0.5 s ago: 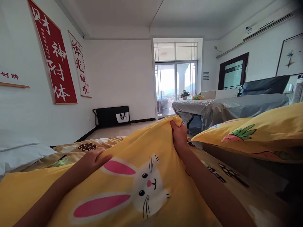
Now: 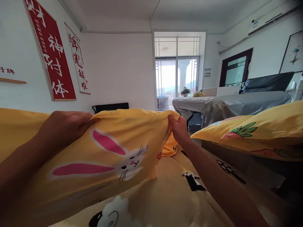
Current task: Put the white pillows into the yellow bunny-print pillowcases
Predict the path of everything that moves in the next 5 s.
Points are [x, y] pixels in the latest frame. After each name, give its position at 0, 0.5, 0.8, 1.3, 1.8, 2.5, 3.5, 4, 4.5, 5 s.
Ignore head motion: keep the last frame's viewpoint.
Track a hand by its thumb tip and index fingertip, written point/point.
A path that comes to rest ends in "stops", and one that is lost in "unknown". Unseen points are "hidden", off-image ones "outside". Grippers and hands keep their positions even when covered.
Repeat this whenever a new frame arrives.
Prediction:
yellow bunny-print pillowcase with white pillow: [88, 161] [94, 173] [96, 175] [104, 172] [100, 179] [102, 164] [106, 168] [99, 172] stops
left hand: [96, 122]/[84, 131] [116, 138]/[118, 135] [150, 137]/[141, 136] [144, 132]/[131, 135] [160, 123]/[149, 125] [156, 106]/[145, 110] [152, 128]/[144, 128] [139, 129]/[129, 135] [128, 136]/[116, 140] [126, 131]/[117, 137]
right hand: [169, 114]/[168, 116] [166, 128]/[164, 126] [166, 125]/[165, 124] [167, 113]/[167, 115] [165, 111]/[168, 119] [157, 163]/[155, 158] [160, 120]/[157, 125] [155, 147]/[153, 153] [157, 147]/[156, 151] [158, 147]/[156, 149]

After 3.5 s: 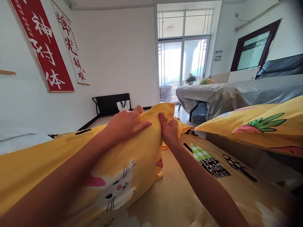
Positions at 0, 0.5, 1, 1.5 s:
yellow bunny-print pillowcase with white pillow: [90, 173] [85, 175] [83, 175] [83, 173]
left hand: [148, 122]/[138, 122] [132, 124]/[122, 131] [118, 133]/[105, 138] [116, 126]/[107, 133]
right hand: [159, 112]/[155, 118] [153, 144]/[151, 149] [156, 143]/[154, 147] [156, 143]/[154, 145]

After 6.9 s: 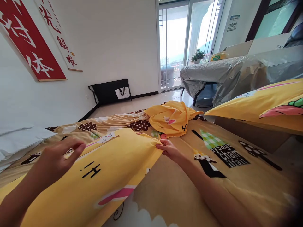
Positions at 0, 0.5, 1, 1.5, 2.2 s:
yellow bunny-print pillowcase with white pillow: [83, 180] [90, 178] [93, 177] stops
left hand: [84, 146]/[83, 147] [129, 138]/[126, 141] [127, 141]/[126, 143] stops
right hand: [155, 146]/[154, 146] [162, 150]/[166, 150] [156, 147]/[156, 149] [162, 154]/[168, 155] [155, 148]/[156, 154]

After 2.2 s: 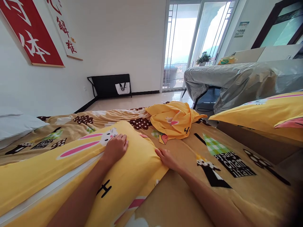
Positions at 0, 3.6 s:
yellow bunny-print pillowcase with white pillow: [86, 178] [48, 193]
right hand: [156, 149]/[157, 156] [147, 167]/[145, 168]

